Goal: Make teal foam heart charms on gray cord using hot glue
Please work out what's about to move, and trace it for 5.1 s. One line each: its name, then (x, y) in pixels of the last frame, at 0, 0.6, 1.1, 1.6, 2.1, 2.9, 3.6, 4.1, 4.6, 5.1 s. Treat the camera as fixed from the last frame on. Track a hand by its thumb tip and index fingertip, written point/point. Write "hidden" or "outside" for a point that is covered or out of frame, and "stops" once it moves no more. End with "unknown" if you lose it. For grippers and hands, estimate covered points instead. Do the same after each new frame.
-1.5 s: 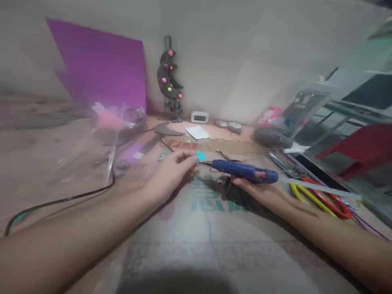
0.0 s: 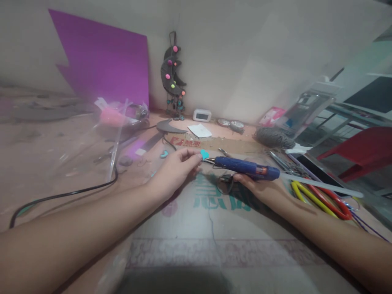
blue hot glue gun: (243, 167) (244, 165) (258, 149) (221, 116) (217, 123) stops
teal foam heart: (205, 154) (204, 154) (204, 154) (204, 154) (205, 154) (191, 122) (205, 151) (205, 155) (205, 156) (210, 161)
left hand: (205, 156)/(203, 159) (204, 155)/(203, 159) (204, 156)/(201, 159) (205, 157)/(201, 161) (206, 155)/(201, 160) (191, 125)/(188, 132) (203, 152)/(200, 156) (205, 156)/(200, 160) (205, 158)/(201, 161) (210, 162)/(205, 167)
right hand: (232, 172)/(235, 173) (233, 172)/(239, 174) (246, 154)/(246, 166) (222, 123)/(224, 122) (227, 128)/(228, 126) (206, 226)/(208, 224) (234, 174)/(226, 173) (225, 173)/(221, 175) (219, 176)/(214, 168) (226, 168)/(225, 172)

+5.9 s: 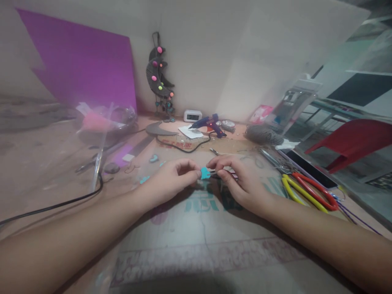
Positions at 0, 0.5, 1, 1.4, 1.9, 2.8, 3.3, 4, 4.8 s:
teal foam heart: (205, 173) (205, 172) (205, 172) (205, 172) (205, 171) (207, 177) (211, 172) (207, 173) (202, 164)
short gray cord: (213, 173) (207, 178) hidden hidden hidden hidden (220, 190) (216, 186) (207, 171)
left hand: (200, 174)/(200, 178) (201, 172)/(199, 176) (202, 172)/(199, 178) (202, 171)/(199, 176) (202, 171)/(200, 176) (204, 178)/(203, 182) (207, 177)/(207, 177) (204, 175)/(201, 180) (198, 166)/(196, 172)
right hand: (219, 172)/(217, 175) (216, 177)/(213, 181) (215, 178)/(208, 181) (214, 180)/(205, 182) (213, 180)/(203, 181) (209, 175)/(209, 181) (212, 169)/(214, 176) (219, 165)/(210, 167) (212, 173)/(211, 176)

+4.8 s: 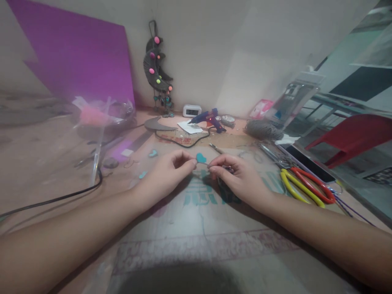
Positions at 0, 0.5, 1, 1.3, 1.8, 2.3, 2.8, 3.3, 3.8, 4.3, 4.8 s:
teal foam heart: (201, 158) (203, 161) (205, 165) (199, 154) (203, 160) (202, 161) (205, 163) (207, 161) (204, 165) (200, 160) (197, 156)
short gray cord: (206, 165) (208, 167) (213, 173) (210, 160) (211, 160) (210, 158) (212, 157) (214, 155) (210, 156) (205, 157) (204, 159)
left hand: (197, 160)/(195, 166) (199, 164)/(196, 169) (201, 169)/(197, 175) (196, 159)/(192, 167) (200, 164)/(197, 169) (201, 164)/(197, 171) (204, 169)/(204, 176) (193, 149)/(195, 157) (198, 157)/(195, 170) (198, 160)/(192, 169) (194, 158)/(190, 165)
right hand: (211, 167)/(210, 171) (212, 163)/(213, 174) (211, 162)/(213, 173) (224, 158)/(220, 155) (207, 167)/(204, 171) (208, 167)/(204, 167) (207, 166)/(209, 168) (208, 163)/(212, 165) (206, 168)/(206, 171) (210, 163)/(204, 169) (218, 158)/(215, 161)

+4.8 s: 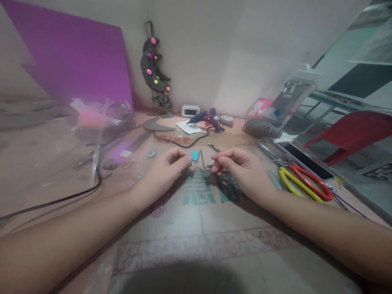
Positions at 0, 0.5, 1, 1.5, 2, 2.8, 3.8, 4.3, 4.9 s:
teal foam heart: (195, 156) (195, 156) (195, 156) (196, 156) (196, 156) (196, 156) (199, 158) (204, 165) (205, 167)
short gray cord: (202, 158) (202, 159) (202, 158) (202, 158) (202, 159) (202, 160) (204, 160) (210, 159) (210, 160)
left hand: (192, 158)/(188, 165) (193, 157)/(189, 165) (192, 157)/(189, 166) (194, 158)/(190, 166) (194, 157)/(190, 166) (194, 158)/(190, 167) (196, 159)/(192, 167) (202, 166)/(197, 173) (202, 169)/(198, 177)
right hand: (216, 157)/(213, 161) (213, 169)/(218, 174) (214, 166)/(208, 171) (211, 173)/(211, 166) (214, 170)/(213, 182) (220, 172)/(227, 177) (209, 167)/(210, 182) (212, 161)/(207, 165) (207, 168)/(208, 173)

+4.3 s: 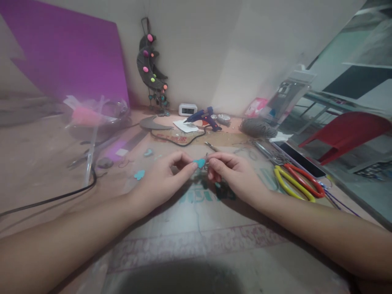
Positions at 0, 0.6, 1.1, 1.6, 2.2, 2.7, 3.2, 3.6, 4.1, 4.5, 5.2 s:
teal foam heart: (200, 163) (201, 165) (201, 163) (202, 166) (195, 156) (188, 148) (187, 147) (187, 148) (189, 149) (192, 151) (193, 152)
short gray cord: (206, 158) (206, 158) (206, 157) (205, 158) (201, 158) (197, 153) (197, 152) (196, 151) (196, 154) (196, 152) (197, 150)
pink thread snips: (207, 166) (207, 166) (207, 166) (207, 166) (207, 166) (207, 166) (221, 167) (213, 173) (210, 157) (206, 161) (205, 161)
left hand: (198, 164)/(194, 172) (198, 167)/(194, 175) (198, 166)/(194, 173) (198, 169)/(194, 177) (194, 158)/(188, 167) (187, 151)/(183, 161) (186, 151)/(181, 161) (185, 149)/(182, 160) (187, 151)/(184, 162) (189, 153)/(184, 166) (190, 153)/(186, 167)
right hand: (208, 160)/(203, 163) (204, 166)/(204, 172) (200, 170)/(204, 170) (202, 167)/(206, 173) (209, 155)/(196, 158) (237, 128)/(240, 136) (226, 164)/(226, 165) (228, 172)/(211, 167) (216, 163)/(207, 148) (211, 170)/(204, 152) (211, 170)/(204, 155)

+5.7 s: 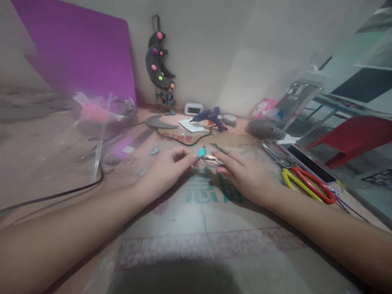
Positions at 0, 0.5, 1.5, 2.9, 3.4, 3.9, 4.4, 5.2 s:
teal foam heart: (202, 152) (201, 152) (208, 165) (204, 157) (203, 157) (207, 160) (209, 165) (210, 167)
short gray cord: (204, 147) (204, 147) (209, 155) (206, 150) (206, 150) (211, 153) (210, 155) (208, 157)
pink thread snips: (213, 161) (215, 162) (204, 194) stops
left hand: (199, 154)/(194, 168) (199, 154)/(194, 168) (206, 165)/(202, 176) (200, 157)/(196, 167) (200, 157)/(195, 168) (204, 160)/(201, 170) (204, 165)/(201, 174) (205, 172)/(203, 181)
right hand: (219, 170)/(212, 155) (220, 171)/(214, 156) (211, 173)/(210, 168) (220, 185)/(213, 188) (219, 183)/(211, 188) (216, 159)/(209, 164) (211, 166)/(210, 166) (215, 161)/(214, 171)

